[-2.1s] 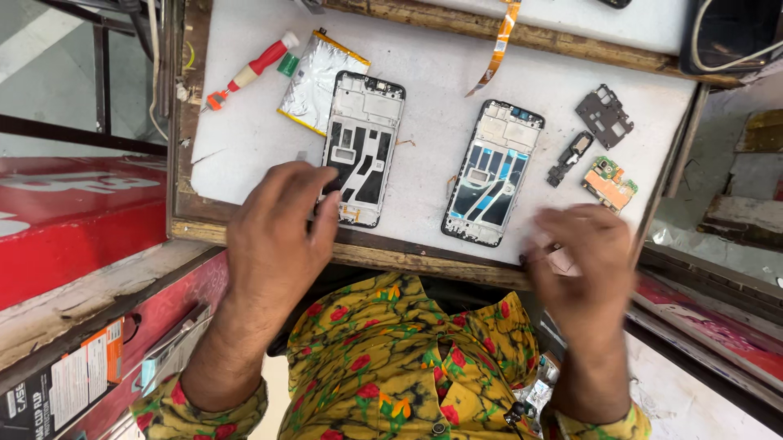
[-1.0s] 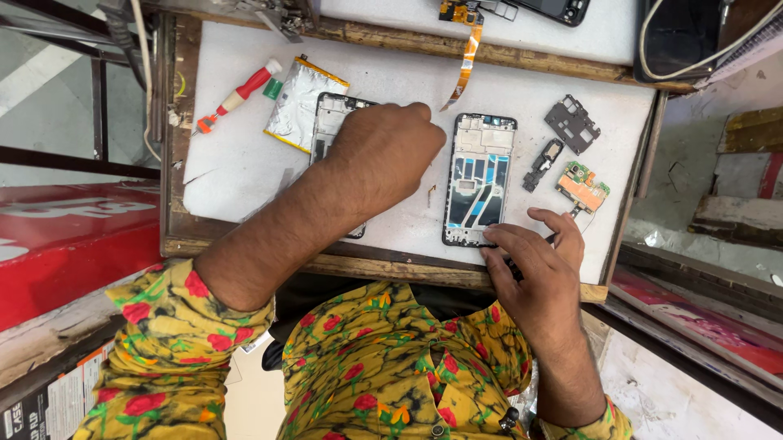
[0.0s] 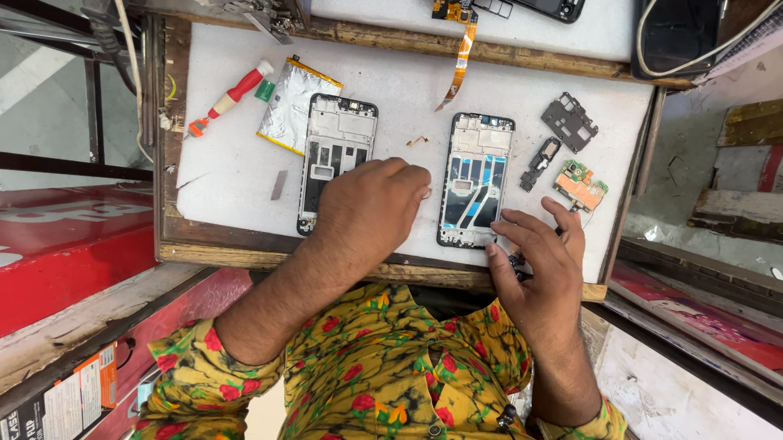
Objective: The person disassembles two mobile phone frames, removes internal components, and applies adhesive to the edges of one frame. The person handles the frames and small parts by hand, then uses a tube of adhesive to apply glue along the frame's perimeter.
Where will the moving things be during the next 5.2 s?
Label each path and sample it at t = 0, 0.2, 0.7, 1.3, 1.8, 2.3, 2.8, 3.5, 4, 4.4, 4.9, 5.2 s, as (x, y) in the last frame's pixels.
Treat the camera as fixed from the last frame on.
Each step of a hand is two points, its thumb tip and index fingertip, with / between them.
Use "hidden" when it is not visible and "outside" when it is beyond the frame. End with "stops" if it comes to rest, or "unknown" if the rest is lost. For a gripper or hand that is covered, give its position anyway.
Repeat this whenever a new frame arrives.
tiny L-shaped flex cable: (427, 193) (425, 196) (417, 164) (427, 196) (435, 225) (438, 231) (447, 227) (422, 196) stops
left hand: (424, 192)/(422, 182) (414, 188)/(410, 179) (400, 179)/(397, 172) (430, 214)/(425, 206) (432, 236)/(425, 217) (428, 239)/(426, 224) (430, 239)/(434, 226) (377, 220)/(375, 207) (352, 239)/(349, 226) stops
right hand: (493, 247)/(497, 227) (499, 242)/(504, 223) (499, 243)/(505, 222) (455, 230)/(461, 209) (444, 233)/(448, 223) (446, 236)/(448, 230) (450, 234)/(452, 228) (482, 33)/outside unknown

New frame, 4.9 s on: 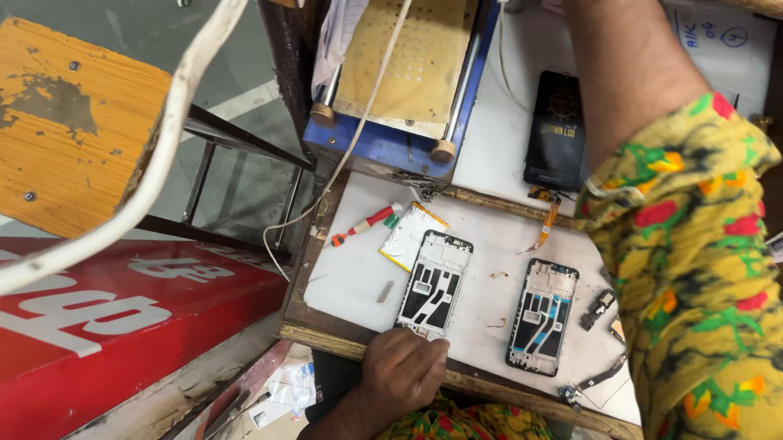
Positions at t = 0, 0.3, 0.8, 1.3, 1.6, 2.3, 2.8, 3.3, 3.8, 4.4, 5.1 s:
black and silver glue tube: hidden hidden hidden hidden hidden (482, 409) (453, 362) (418, 343) (427, 375) (468, 381) (466, 388)
shiny glue carton: hidden (505, 19) (479, 399) outside outside outside (658, 439) hidden hidden hidden hidden
left hand: (441, 355)/(442, 343) (438, 353)/(440, 342) (450, 396)/(452, 343) outside/(451, 432) (450, 415)/(454, 405) (490, 416)/(507, 401) (419, 379)/(422, 344) (394, 367)/(393, 333) (405, 389)/(409, 351) (478, 402)/(481, 353) (467, 413)/(474, 369)
right hand: (474, 5)/(479, 7) outside/(499, 5) (516, 417)/(506, 365) outside/(516, 419) outside/(552, 429) outside outside unknown

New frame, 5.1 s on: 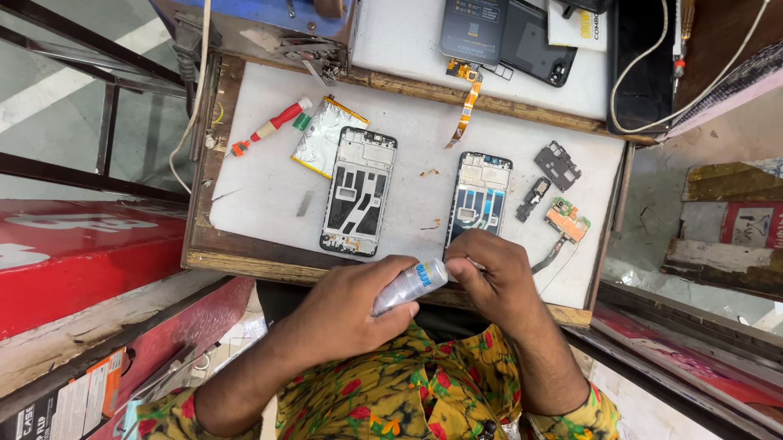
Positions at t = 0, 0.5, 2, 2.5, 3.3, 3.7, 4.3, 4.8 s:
phone frame with blue strips: (478, 207) (478, 207) (478, 206) (485, 204) (497, 227) (495, 228) (495, 228) (487, 223)
black and silver glue tube: (406, 287) (378, 273) (379, 248) (371, 244) (417, 254) (427, 255) (428, 257) (413, 249)
left hand: (408, 311)/(414, 268) (380, 299)/(393, 259) (369, 272)/(375, 235) (366, 269)/(362, 239) (406, 278)/(396, 239) (420, 276)/(407, 240) (421, 277)/(408, 241) (403, 273)/(389, 237)
right hand: (446, 262)/(451, 259) (466, 242)/(462, 230) (451, 225)/(492, 157) (481, 215)/(527, 153) (509, 220)/(499, 176) stops

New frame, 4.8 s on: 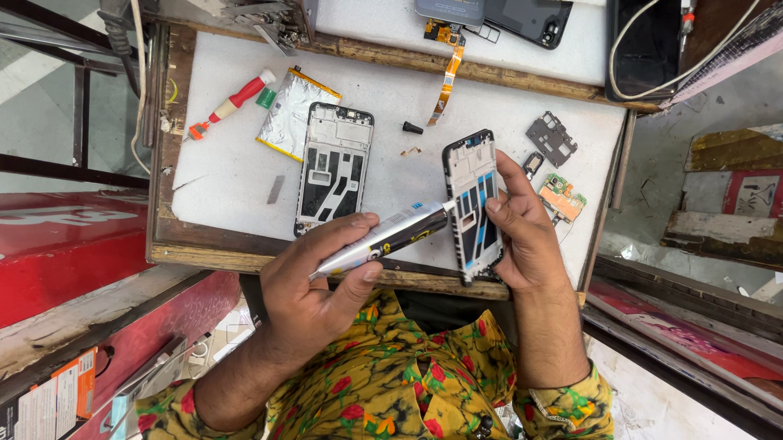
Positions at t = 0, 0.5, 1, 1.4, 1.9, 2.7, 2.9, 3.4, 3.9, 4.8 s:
phone frame with blue strips: (473, 205) (470, 186) (468, 188) (468, 190) (484, 198) (479, 195) (479, 194) (469, 184) (453, 201) (473, 191)
black and silver glue tube: (385, 238) (381, 218) (390, 205) (388, 206) (226, 184) (212, 61) (210, 61) stops
left hand: (375, 265)/(358, 226) (378, 240)/(357, 205) (386, 228)/(366, 194) (381, 228)/(362, 195) (228, 222)/(214, 189) (211, 103)/(166, 36) (208, 102)/(162, 35) (402, 191)/(424, 153) (567, 125)/(658, 50) (332, 203)/(330, 173)
right hand: (489, 203)/(486, 153) (484, 210)/(500, 150) (483, 214)/(496, 155) (484, 215)/(496, 156) (495, 205)/(501, 150) (498, 197)/(503, 149) (498, 199)/(501, 149) (502, 195)/(501, 153) (493, 191)/(488, 157) (488, 196)/(497, 147)

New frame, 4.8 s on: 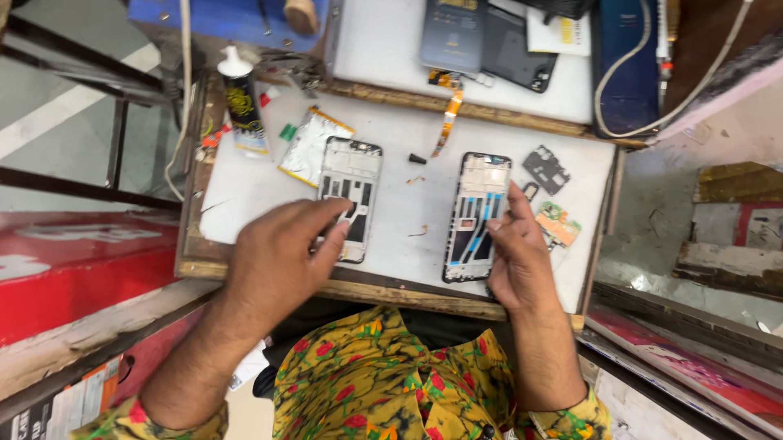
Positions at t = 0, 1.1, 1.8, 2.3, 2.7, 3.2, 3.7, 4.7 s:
phone frame with blue strips: (476, 218) (489, 226) (473, 227) (481, 230) (486, 238) (483, 236) (484, 239) (485, 231)
tiny orange flex cable: (416, 180) (416, 180) (416, 180) (416, 180) (416, 180) (416, 180) (416, 180) (431, 186)
left hand: (348, 227)/(348, 200) (409, 249)/(406, 232) (402, 245)/(399, 235) (384, 214)/(388, 204) (364, 196)/(363, 183) (282, 206)/(275, 188) (341, 210)/(335, 194) (419, 197)/(419, 190)
right hand: (490, 222)/(498, 177) (499, 230)/(504, 183) (483, 235)/(505, 179) (488, 235)/(501, 176) (495, 238)/(500, 180) (490, 238)/(497, 179) (490, 237)/(498, 178) (485, 236)/(511, 192)

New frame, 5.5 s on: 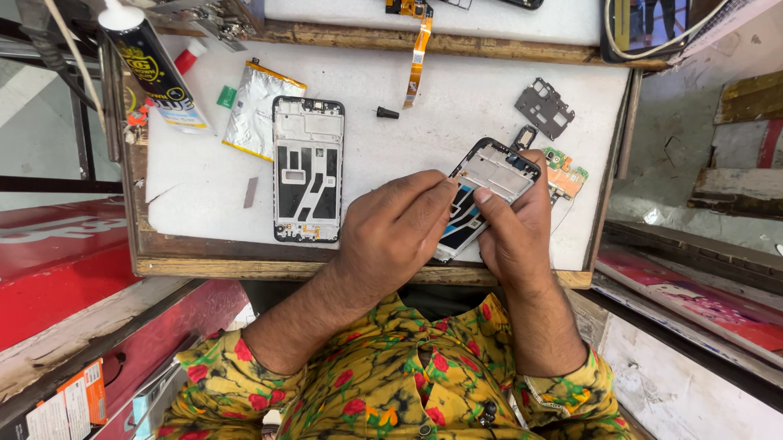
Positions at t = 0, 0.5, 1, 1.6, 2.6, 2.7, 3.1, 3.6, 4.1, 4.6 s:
phone frame with blue strips: (482, 196) (482, 195) (481, 193) (501, 205) (507, 199) (508, 200) (507, 199) (517, 200) (504, 204) (506, 212)
tiny orange flex cable: (460, 181) (460, 185) hidden hidden (485, 187) (486, 187) (487, 188) (489, 194) (491, 199) hidden
left hand: (445, 204)/(450, 181) (444, 204)/(446, 185) (443, 197)/(446, 181) (455, 239)/(456, 224) (470, 215)/(473, 194) (472, 215)/(475, 194) (473, 214)/(476, 193) (473, 215)/(478, 184) (472, 218)/(471, 186) (475, 233)/(476, 202)
right hand: (481, 192)/(505, 162) (481, 190)/(508, 164) (480, 193)/(532, 144) (510, 195)/(551, 163) (503, 188)/(555, 177) (504, 189)/(556, 178) (509, 191)/(555, 175) (508, 185)/(560, 179) (513, 193)/(547, 157) (511, 208)/(536, 181)

